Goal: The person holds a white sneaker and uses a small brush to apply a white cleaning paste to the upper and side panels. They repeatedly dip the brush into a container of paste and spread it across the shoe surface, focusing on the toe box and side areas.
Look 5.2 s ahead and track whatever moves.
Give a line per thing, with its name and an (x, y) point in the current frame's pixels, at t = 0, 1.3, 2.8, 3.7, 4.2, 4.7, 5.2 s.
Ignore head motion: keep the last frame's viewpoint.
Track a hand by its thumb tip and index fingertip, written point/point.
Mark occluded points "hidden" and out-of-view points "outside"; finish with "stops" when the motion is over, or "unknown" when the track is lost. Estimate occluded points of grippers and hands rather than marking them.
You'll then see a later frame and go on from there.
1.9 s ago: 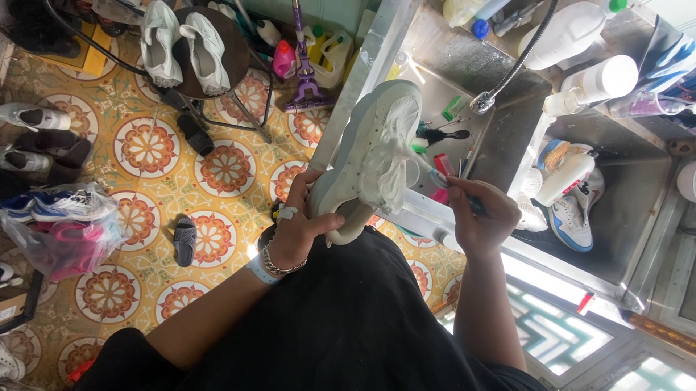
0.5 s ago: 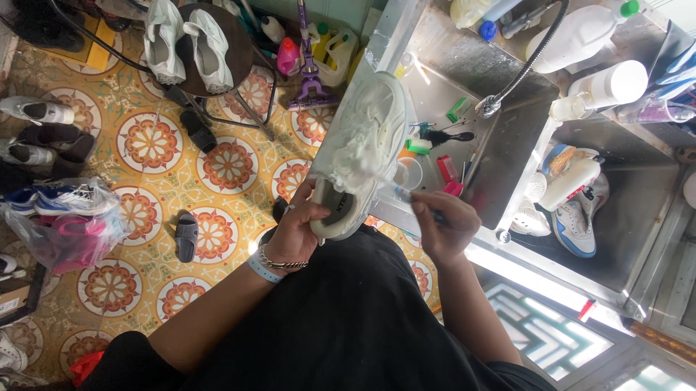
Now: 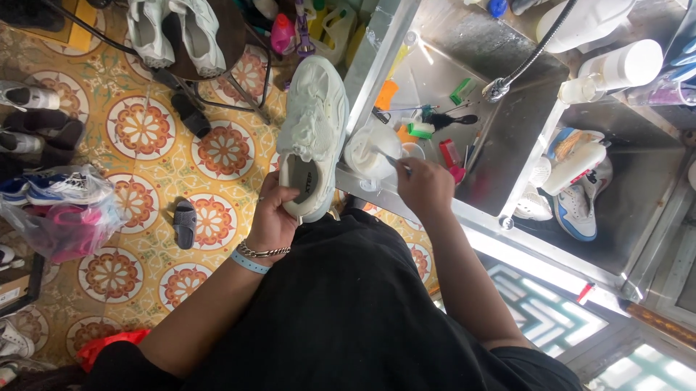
white chunky sneaker: (312, 136) (359, 144) (356, 168) (362, 136) (353, 136) (349, 135) (355, 150)
blue and white toothbrush: (396, 164) (413, 181) (436, 157) (481, 142) (470, 158) (419, 200) (439, 193)
left hand: (294, 191)/(292, 179) (319, 198)/(322, 172) (318, 225)/(315, 178) (332, 208)/(309, 149) (339, 202)/(293, 142) (338, 206)/(291, 148) (342, 216)/(293, 158)
right hand: (396, 166)/(399, 163) (418, 181)/(418, 177) (442, 164)/(443, 158) (485, 165)/(484, 161) (479, 178)/(477, 171) (425, 206)/(427, 202) (440, 196)/(439, 194)

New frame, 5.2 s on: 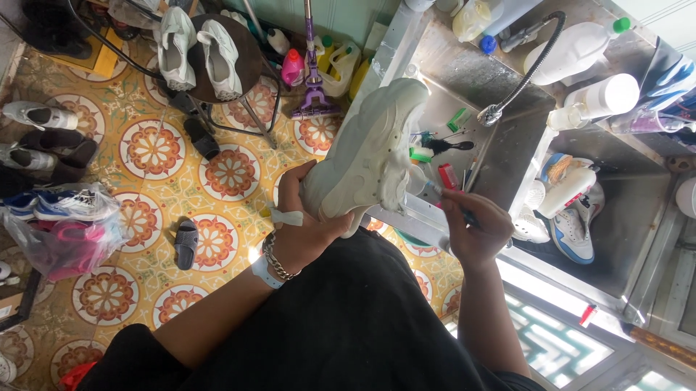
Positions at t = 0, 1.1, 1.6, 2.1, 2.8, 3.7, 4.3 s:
white chunky sneaker: (367, 155) (346, 106) (361, 85) (400, 63) (436, 77) (415, 125) (411, 135)
blue and white toothbrush: (443, 193) (517, 26) (502, 14) (514, 29) (508, 103) (491, 158) (484, 174)
left hand: (353, 216)/(311, 161) (344, 151)/(311, 129) (363, 123)/(329, 104) (402, 95)/(358, 81) (427, 123)/(387, 83) (394, 180)/(365, 133) (371, 189)/(363, 149)
right hand: (444, 196)/(443, 195) (519, 25)/(513, 34) (500, 18)/(498, 29) (524, 27)/(517, 35) (513, 107)/(512, 101) (501, 161)/(497, 157) (492, 177)/(485, 175)

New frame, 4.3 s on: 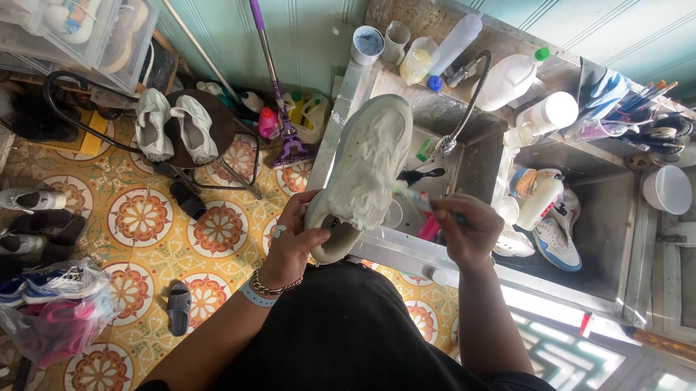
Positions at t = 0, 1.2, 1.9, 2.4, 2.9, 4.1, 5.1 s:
white chunky sneaker: (361, 176) (360, 181) (357, 154) (315, 143) (333, 129) (377, 137) (379, 174)
blue and white toothbrush: (426, 204) (417, 206) (433, 142) (434, 60) (444, 62) (423, 157) (418, 212)
left hand: (330, 232)/(321, 195) (323, 236)/(324, 209) (328, 201)/(326, 180) (303, 187)/(294, 169) (326, 159)/(310, 150) (345, 180)/(344, 167) (340, 216)/(347, 198)
right hand: (433, 206)/(427, 205) (429, 217)/(424, 212) (448, 154)/(440, 156) (439, 61)/(438, 73) (454, 62)/(451, 69) (432, 163)/(431, 159) (428, 218)/(423, 213)

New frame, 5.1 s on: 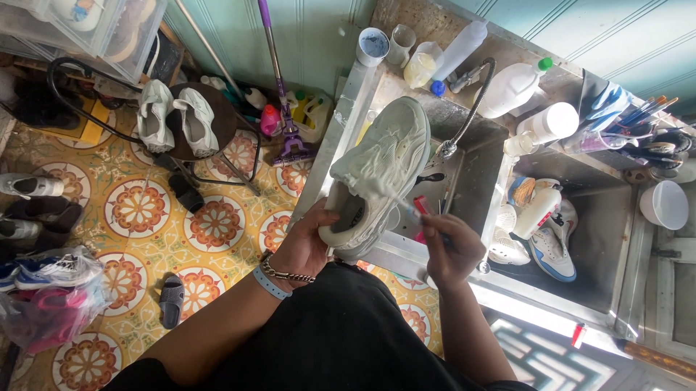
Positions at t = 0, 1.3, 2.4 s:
white chunky sneaker: (378, 176) (356, 179) (336, 118)
blue and white toothbrush: (415, 216) (412, 231) (426, 198)
left hand: (336, 216)/(345, 198) (335, 225)/(323, 208) (325, 131)/(316, 132)
right hand: (425, 222)/(420, 217) (425, 238)/(420, 236) (428, 201)/(431, 200)

